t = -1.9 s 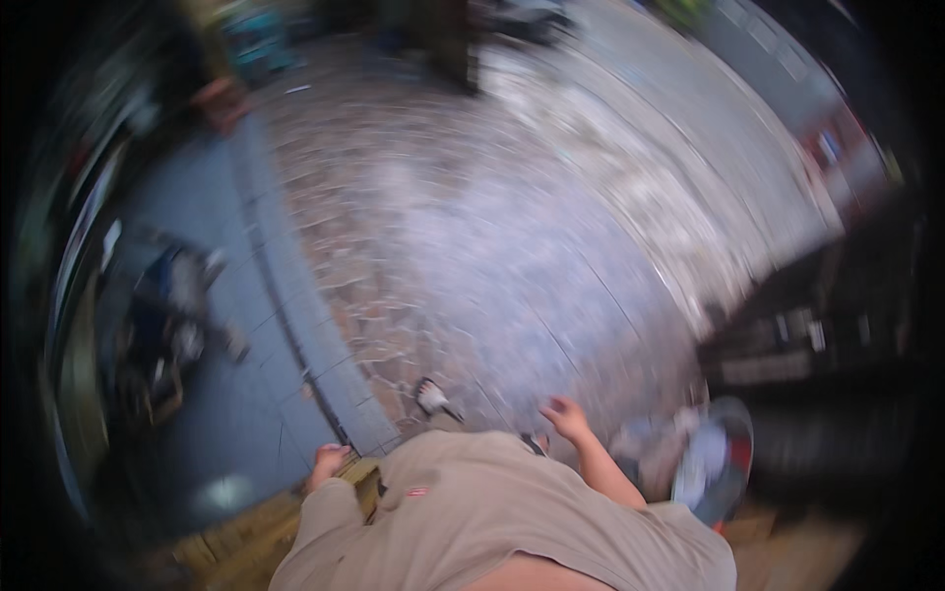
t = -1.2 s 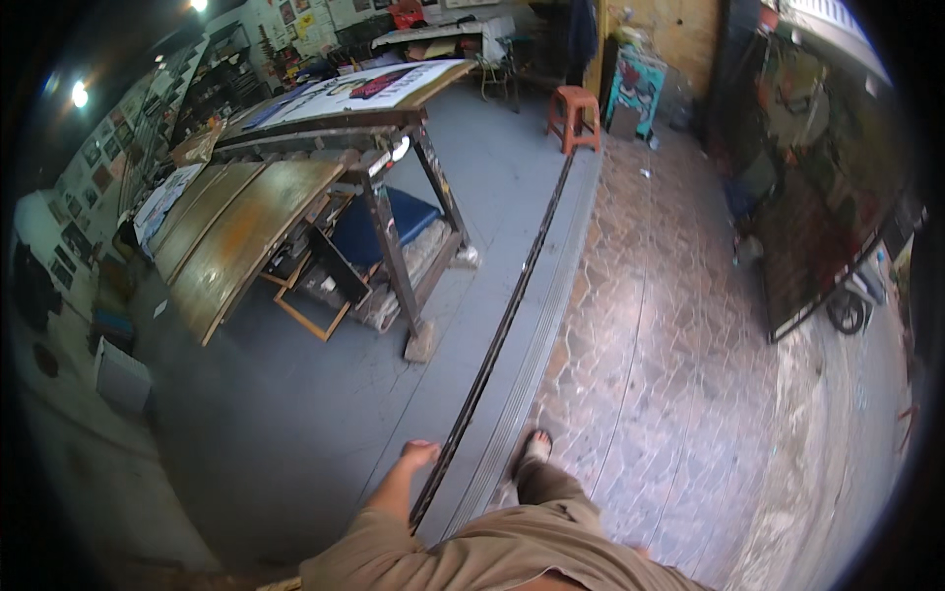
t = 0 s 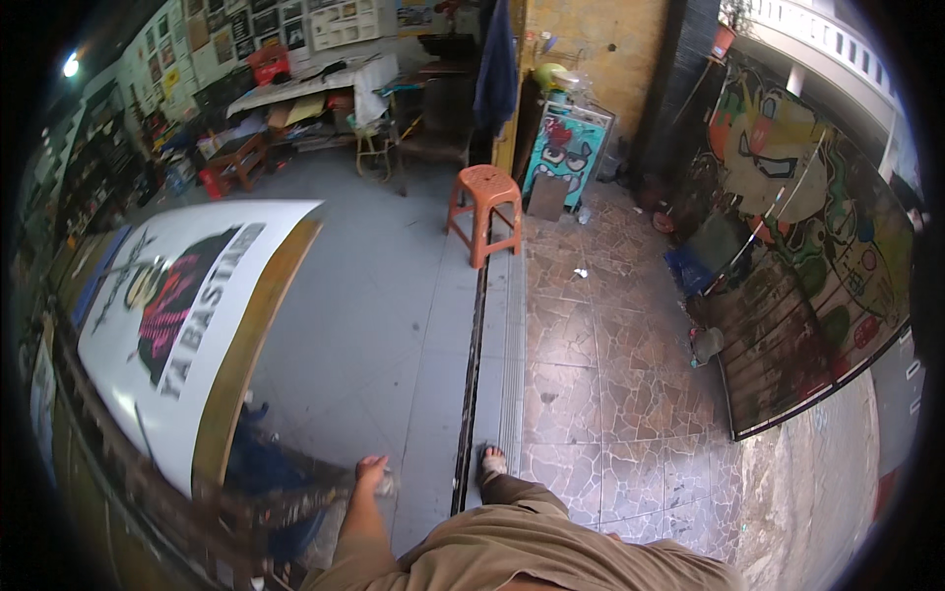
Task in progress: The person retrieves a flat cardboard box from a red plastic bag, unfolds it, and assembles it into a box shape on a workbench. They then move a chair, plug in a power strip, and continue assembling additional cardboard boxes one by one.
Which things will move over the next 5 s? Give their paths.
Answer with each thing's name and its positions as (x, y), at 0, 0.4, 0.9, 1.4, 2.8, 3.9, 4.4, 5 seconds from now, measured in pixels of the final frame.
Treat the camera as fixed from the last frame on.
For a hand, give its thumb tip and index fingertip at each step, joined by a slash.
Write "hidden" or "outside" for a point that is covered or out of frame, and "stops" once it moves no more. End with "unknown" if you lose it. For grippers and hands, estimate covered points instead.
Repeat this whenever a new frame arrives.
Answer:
left hand: (389, 459)/(382, 462) (373, 432)/(369, 442) (392, 261)/(387, 272) (364, 259)/(364, 265) (306, 206)/(308, 212) (264, 179)/(262, 187) (267, 154)/(264, 161) (262, 182)/(264, 183)
right hand: (591, 541)/(594, 536) (569, 425)/(574, 433) (519, 292)/(523, 298) (523, 247)/(526, 248) (341, 93)/(342, 86) (336, 76)/(338, 67) (324, 71)/(325, 61) (263, 96)/(259, 90)

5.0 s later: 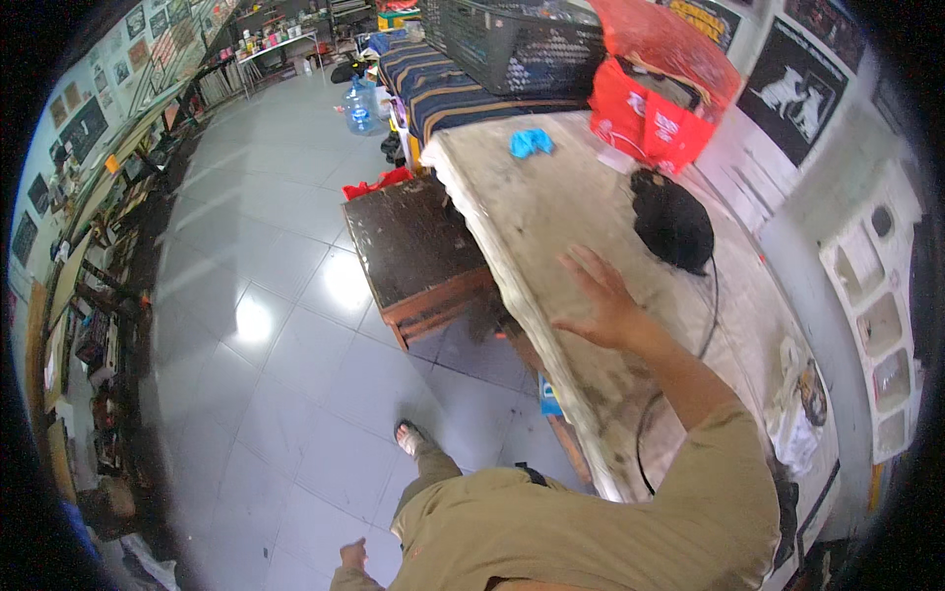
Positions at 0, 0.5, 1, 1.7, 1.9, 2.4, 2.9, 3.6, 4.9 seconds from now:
black waist bag: (786, 505) (786, 505) (786, 505) (786, 505) (786, 505) (786, 505) (786, 505) (786, 505) (770, 533)
left hand: (363, 537)/(364, 547) (301, 462)/(305, 473) (278, 338)/(275, 348) (229, 358)/(232, 369) (224, 305)/(224, 311) (320, 238)/(317, 240) (404, 319)/(420, 307) outside (787, 516)/(793, 507)
right hand: (557, 323)/(568, 255) (497, 224)/(505, 189) (527, 239)/(535, 204) (306, 221)/(319, 211) (344, 242)/(364, 242) (318, 436)/(317, 444) (354, 451)/(366, 465) (310, 535)/(308, 538) outside

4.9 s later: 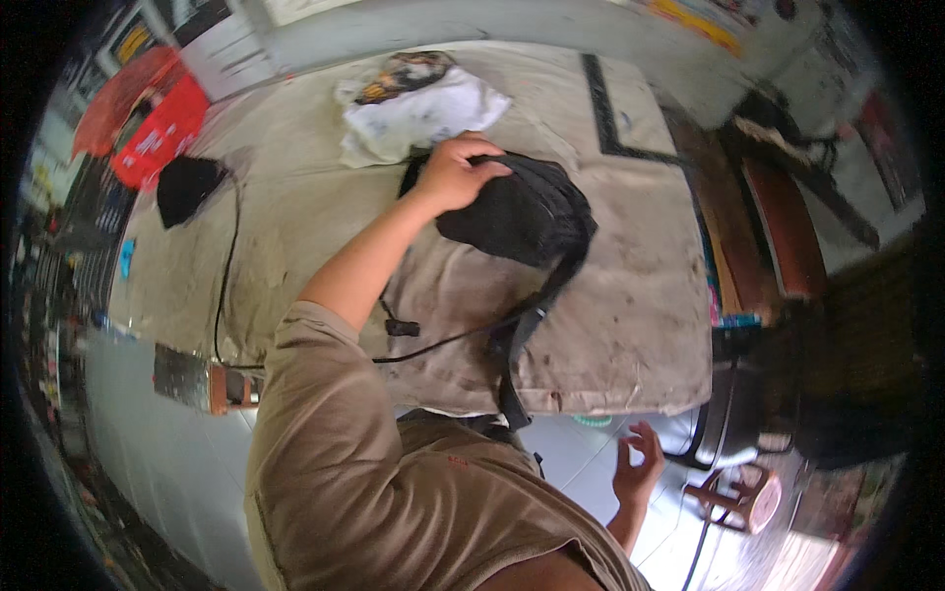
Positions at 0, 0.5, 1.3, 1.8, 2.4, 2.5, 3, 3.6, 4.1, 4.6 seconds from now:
black waist bag: (512, 207) (230, 151) (203, 100) (238, 115) (238, 114) (234, 123) stops
white printed T-shirt: (416, 106) (416, 106) (416, 106) (416, 106) (416, 106) (416, 106) (433, 101) (264, 352) outside outside
left hand: (506, 171)/(500, 156) (228, 109)/(216, 106) (202, 79)/(200, 74) (223, 103)/(219, 102) (238, 110)/(234, 97) (261, 89)/(250, 73) (411, 141)/(443, 111) (87, 326)/(74, 273) outside outside
right hand: (622, 444)/(638, 423) (564, 349)/(570, 333) (406, 323)/(418, 298) (391, 323)/(407, 305) (387, 319)/(406, 303) (386, 320)/(405, 302) (383, 323)/(404, 301) (295, 442)/(362, 506) outside outside

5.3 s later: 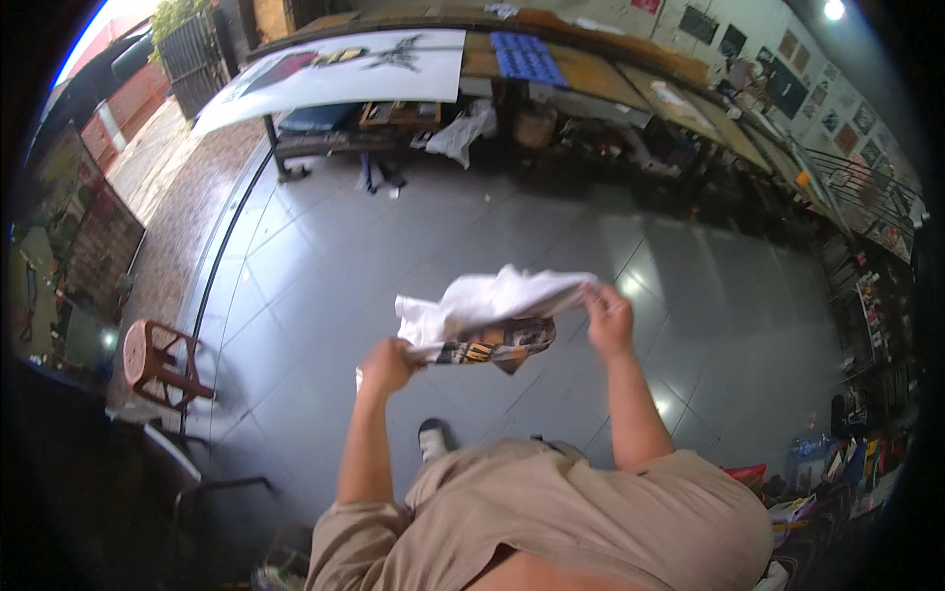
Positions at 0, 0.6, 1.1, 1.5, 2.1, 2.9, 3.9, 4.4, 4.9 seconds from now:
white printed T-shirt: (487, 318) (548, 396) (458, 392) (308, 415) (251, 435) (428, 439) outside outside hidden
left hand: (422, 367)/(408, 343) (387, 391)/(383, 386) (339, 367)/(354, 354) (305, 395)/(290, 376) (236, 434)/(217, 453) (515, 500)/(519, 505) outside outside unknown
right hand: (584, 285)/(580, 288) (652, 264)/(641, 263) (488, 288)/(490, 246) (320, 388)/(291, 375) (296, 372)/(277, 378) (361, 394)/(351, 407) outside unknown

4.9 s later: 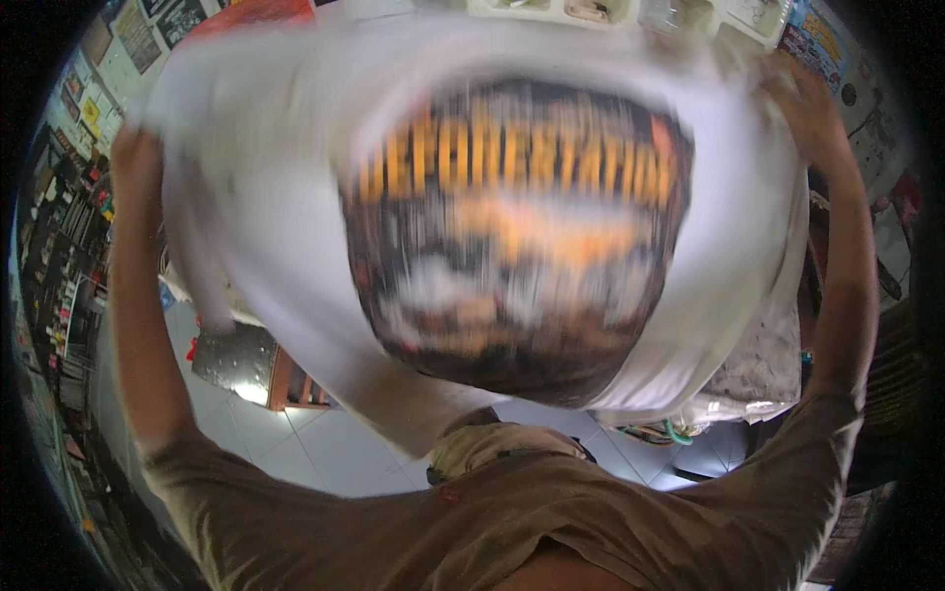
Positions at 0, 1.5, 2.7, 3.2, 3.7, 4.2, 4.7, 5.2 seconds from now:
white printed T-shirt: (495, 222) (485, 153) stops
red plastic bag of flat cardboard boxes: (650, 381) (650, 381) (647, 298) (644, 311) (639, 326) (643, 351) (636, 334) (607, 354)
left hand: (154, 119)/(163, 115) (604, 424)/(600, 402) (612, 292)/(603, 297) (613, 286)/(612, 283) (597, 305)/(595, 294) (580, 307)/(583, 302) (517, 285)/(513, 276) (535, 306)/(541, 302)
right hand: (771, 98)/(763, 76) (668, 439)/(674, 432) (542, 428)/(540, 422) (535, 437)/(533, 431) (540, 431)/(539, 428) (697, 350)/(711, 348) (649, 389)/(654, 384) (656, 338)/(661, 342)

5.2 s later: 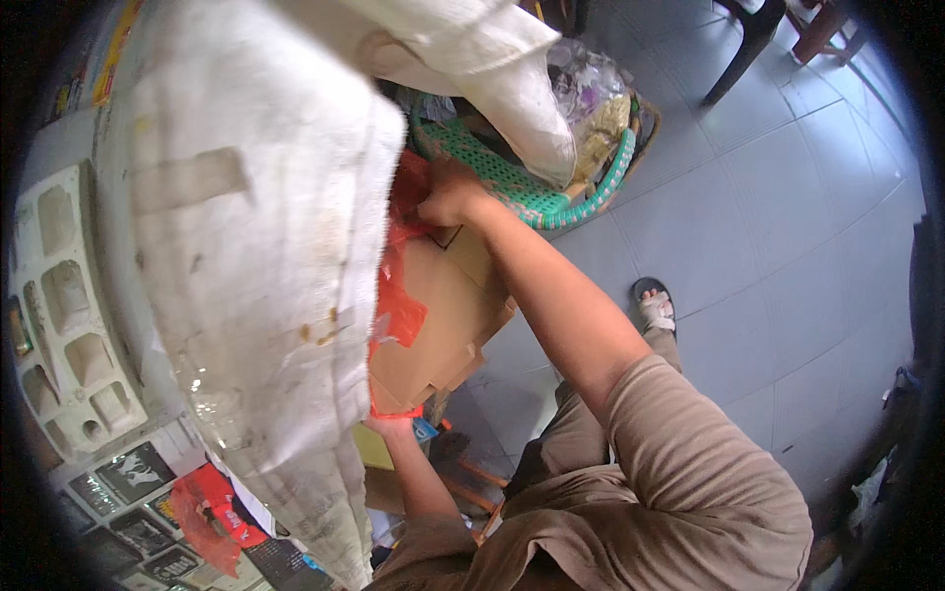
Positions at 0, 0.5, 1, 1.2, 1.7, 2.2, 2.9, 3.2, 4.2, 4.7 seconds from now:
red plastic bag of flat cardboard boxes: (428, 303) (485, 345) (445, 426) (492, 476) (584, 519) outside outside outside outside outside
left hand: (357, 395)/(365, 367) (376, 403)/(381, 376) (423, 461)/(422, 425) (495, 525)/(491, 487) (579, 567)/(580, 550) outside outside outside outside outside
right hand: (410, 213)/(432, 182) (426, 204)/(427, 182) (459, 226)/(455, 189) (555, 310)/(550, 270) (671, 419)/(686, 395) (528, 579)/(526, 560) outside (303, 573)/(297, 564) (341, 574)/(335, 578) (337, 578)/(337, 579)

